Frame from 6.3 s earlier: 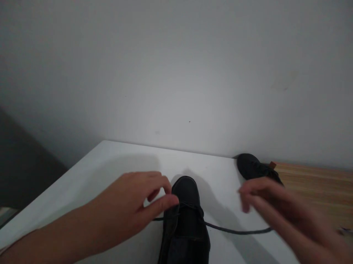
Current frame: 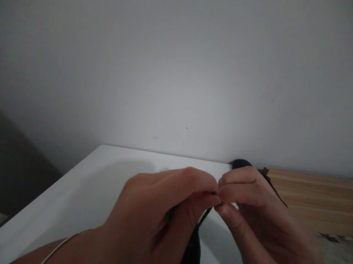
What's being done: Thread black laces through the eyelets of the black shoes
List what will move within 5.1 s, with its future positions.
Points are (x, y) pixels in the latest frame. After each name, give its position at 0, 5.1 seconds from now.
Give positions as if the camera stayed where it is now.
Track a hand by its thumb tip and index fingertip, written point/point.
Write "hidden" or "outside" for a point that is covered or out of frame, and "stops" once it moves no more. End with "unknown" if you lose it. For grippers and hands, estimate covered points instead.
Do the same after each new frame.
black shoelace: (210, 207) (211, 221)
left hand: (210, 196)/(217, 206) (202, 213)/(201, 213)
right hand: (224, 200)/(217, 206) (230, 218)/(224, 218)

